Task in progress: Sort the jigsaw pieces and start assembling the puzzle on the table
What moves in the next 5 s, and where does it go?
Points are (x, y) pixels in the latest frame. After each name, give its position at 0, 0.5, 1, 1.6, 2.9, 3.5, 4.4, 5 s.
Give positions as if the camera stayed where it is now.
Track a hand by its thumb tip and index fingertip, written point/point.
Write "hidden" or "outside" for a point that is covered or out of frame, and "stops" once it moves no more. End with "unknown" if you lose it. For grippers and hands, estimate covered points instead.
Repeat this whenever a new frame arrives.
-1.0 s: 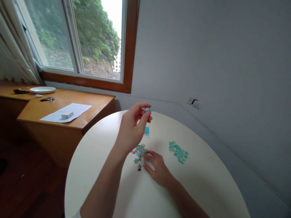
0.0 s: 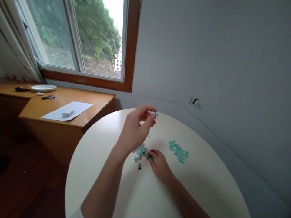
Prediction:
right hand: (152, 159)/(147, 153) (152, 157)/(150, 155) (150, 159)/(147, 153) (150, 159)/(147, 152) (153, 157)/(151, 155) (153, 156)/(152, 156) (155, 152)/(156, 152) (154, 153)/(153, 152)

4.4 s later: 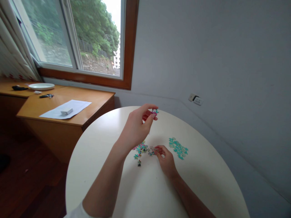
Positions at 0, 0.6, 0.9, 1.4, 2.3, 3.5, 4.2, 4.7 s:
right hand: (154, 149)/(155, 149) (154, 150)/(153, 149) (153, 150)/(155, 151) (152, 152)/(152, 151) (155, 152)/(151, 151) (148, 155)/(145, 147) (147, 155)/(144, 147) (152, 152)/(151, 145)

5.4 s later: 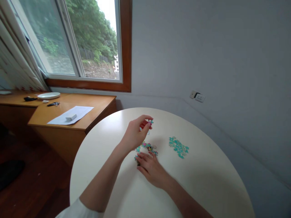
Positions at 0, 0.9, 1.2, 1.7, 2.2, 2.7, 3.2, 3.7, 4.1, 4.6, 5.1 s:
pink and turquoise jigsaw piece: (150, 122) (134, 139) (133, 138) (132, 138) (132, 138) (132, 138) (132, 138) (132, 138) (132, 138) hidden hidden
pile of multicolored jigsaw pieces: (146, 148) (143, 146) (143, 145) (141, 146) (141, 146) (141, 146) (141, 146) (140, 146) (140, 146) (143, 147) (142, 148)
left hand: (149, 124)/(152, 121) (137, 141)/(137, 139) (136, 140)/(136, 139) (135, 140)/(136, 139) (135, 139)/(135, 138) (135, 139)/(135, 138) (135, 138)/(135, 138) (135, 139)/(135, 138) (135, 139)/(135, 138) (145, 158)/(147, 157) (138, 145)/(139, 143)
right hand: (138, 166)/(135, 158) (139, 158)/(136, 151) (142, 155)/(139, 152) (143, 155)/(143, 148) (145, 154)/(143, 148) (144, 155)/(142, 147) (143, 156)/(140, 150) (145, 154)/(141, 151) (150, 158)/(144, 160) (158, 153)/(151, 148) (159, 153)/(154, 155)

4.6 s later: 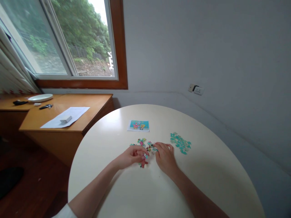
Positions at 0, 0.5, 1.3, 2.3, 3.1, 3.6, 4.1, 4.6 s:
left hand: (146, 159)/(148, 157) (138, 145)/(139, 143) (125, 136)/(126, 134) (125, 137)/(126, 135) (131, 137)/(131, 134) (133, 137)/(132, 134) (129, 134)/(128, 135) (131, 135)/(129, 134)
right hand: (159, 151)/(152, 147) (160, 151)/(156, 154) (159, 154)/(151, 148) (155, 149)/(152, 149) (154, 154)/(153, 153) stops

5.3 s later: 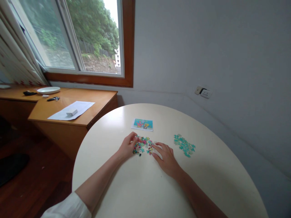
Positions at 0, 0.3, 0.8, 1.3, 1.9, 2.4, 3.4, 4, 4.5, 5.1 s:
left hand: (140, 138)/(139, 140) (143, 147)/(146, 146) (138, 141)/(139, 142) (137, 142)/(140, 142) (134, 138)/(135, 141) (132, 138)/(132, 141) (131, 138)/(131, 141) (134, 139)/(136, 141) (138, 144)/(142, 142) (139, 146)/(145, 142)

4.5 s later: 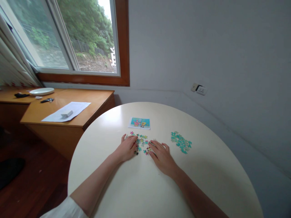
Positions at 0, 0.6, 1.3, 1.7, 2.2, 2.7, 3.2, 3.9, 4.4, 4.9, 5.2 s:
pile of multicolored jigsaw pieces: (142, 144) (143, 144) (144, 144) (145, 145) (144, 146) (144, 146) (142, 145) (138, 144) (139, 144) (136, 143) (133, 143)
left hand: (135, 143)/(140, 140) (136, 145)/(142, 140) (136, 144)/(142, 141) (136, 143)/(141, 140) (134, 139)/(136, 141) (133, 137)/(134, 139) (132, 135)/(133, 138) (124, 129)/(124, 134) (123, 128)/(123, 134) (123, 129)/(124, 131) (123, 129)/(124, 130)
right hand: (150, 151)/(147, 145) (152, 149)/(149, 143) (153, 148)/(149, 144) (159, 145)/(156, 142) (164, 149)/(156, 147) (163, 149)/(155, 146) (156, 150)/(149, 145) (151, 152)/(146, 145) (154, 148)/(151, 138) (145, 146)/(144, 148) (138, 145)/(136, 144)

